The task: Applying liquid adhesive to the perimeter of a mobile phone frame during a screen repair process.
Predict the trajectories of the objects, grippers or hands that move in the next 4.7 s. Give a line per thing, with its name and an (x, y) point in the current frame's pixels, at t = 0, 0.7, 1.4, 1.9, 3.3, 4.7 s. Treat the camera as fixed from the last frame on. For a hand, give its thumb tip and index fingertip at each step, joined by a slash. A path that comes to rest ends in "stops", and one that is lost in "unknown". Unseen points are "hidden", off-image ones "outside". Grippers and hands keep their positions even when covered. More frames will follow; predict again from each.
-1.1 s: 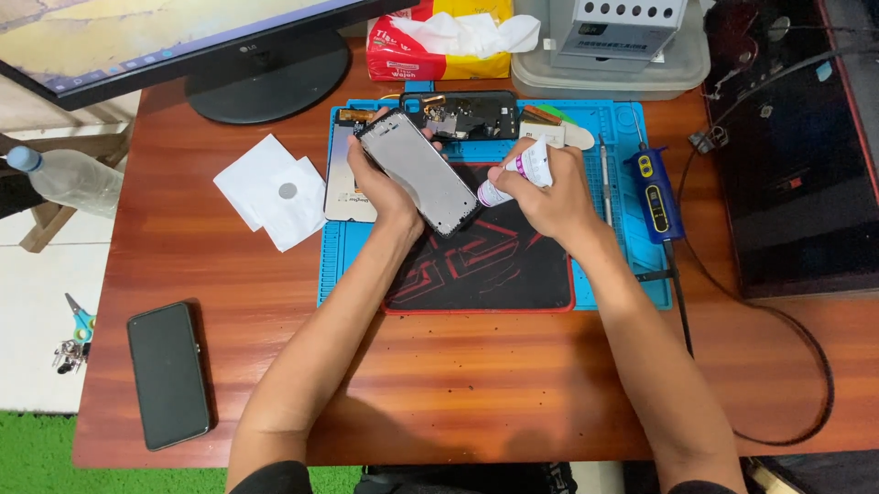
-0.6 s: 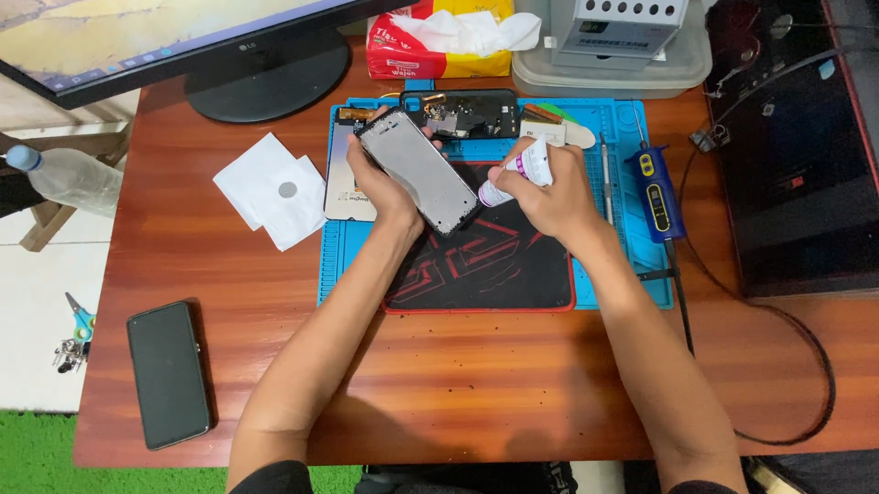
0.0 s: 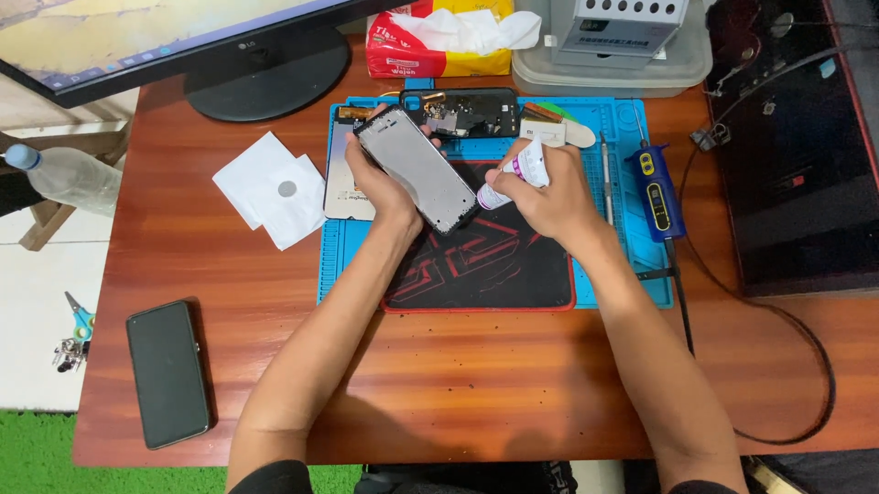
black phone frame with silver plate: (416, 170) (449, 180) (461, 186) stops
white and purple glue tube: (515, 173) (524, 147) (481, 170) stops
left hand: (339, 129)/(396, 110) (395, 112)/(436, 109) (416, 121)/(459, 117) (418, 130)/(459, 107) stops
right hand: (496, 172)/(500, 180) (504, 132)/(497, 123) (463, 166)/(469, 138) (463, 165)/(469, 140) (463, 164)/(466, 137) (466, 158)/(466, 145)

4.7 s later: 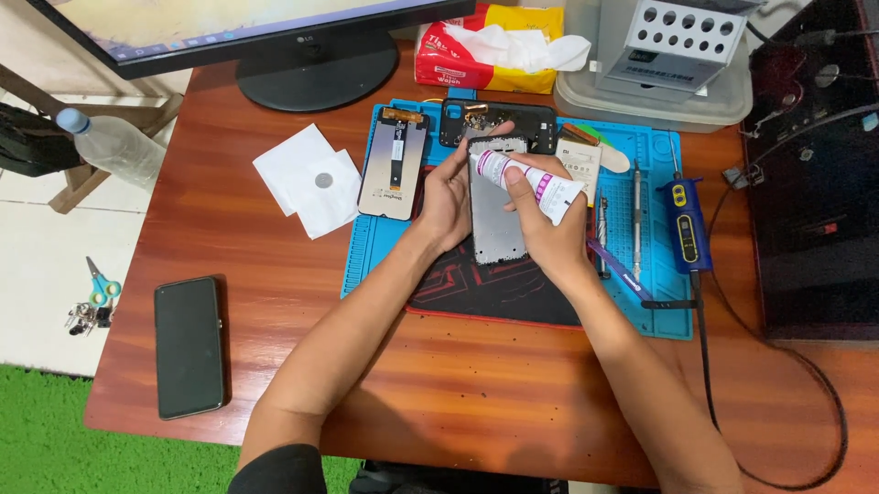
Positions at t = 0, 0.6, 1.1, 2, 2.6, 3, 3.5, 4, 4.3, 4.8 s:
right hand: (510, 170)/(510, 157) (512, 168)/(511, 158) (514, 168)/(511, 156) (514, 175)/(512, 168) (515, 176)/(513, 172) (516, 178)/(511, 175) (515, 179)/(511, 177) (523, 180)/(520, 180) (517, 181)/(513, 180) (516, 185)/(514, 188)

